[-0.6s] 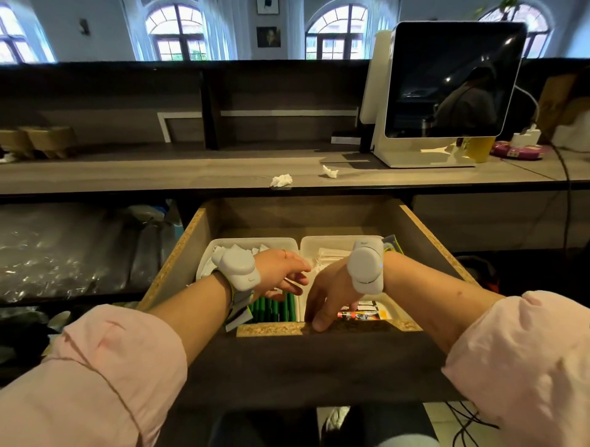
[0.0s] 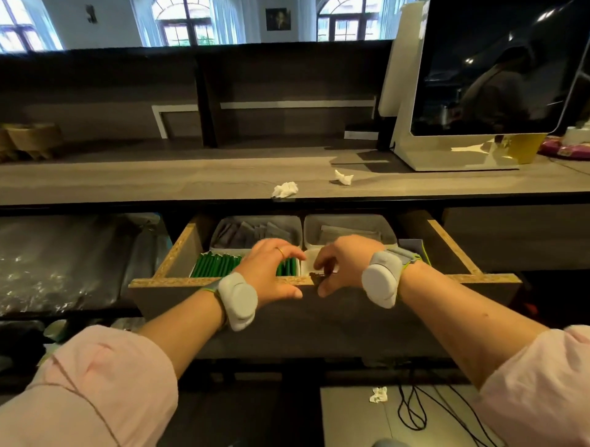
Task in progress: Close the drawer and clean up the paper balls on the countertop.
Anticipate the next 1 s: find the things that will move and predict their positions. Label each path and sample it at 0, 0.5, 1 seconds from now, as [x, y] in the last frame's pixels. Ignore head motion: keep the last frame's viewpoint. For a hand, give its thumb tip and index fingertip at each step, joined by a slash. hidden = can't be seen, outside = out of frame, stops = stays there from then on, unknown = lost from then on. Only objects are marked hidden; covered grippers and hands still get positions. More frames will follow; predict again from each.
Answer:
dark wooden drawer: [321, 313] [309, 236] [316, 212]
left hand: [303, 291]/[306, 252] [289, 226]/[265, 190] [291, 192]/[274, 174]
right hand: [315, 294]/[314, 267] [310, 223]/[312, 196] [324, 173]/[325, 171]

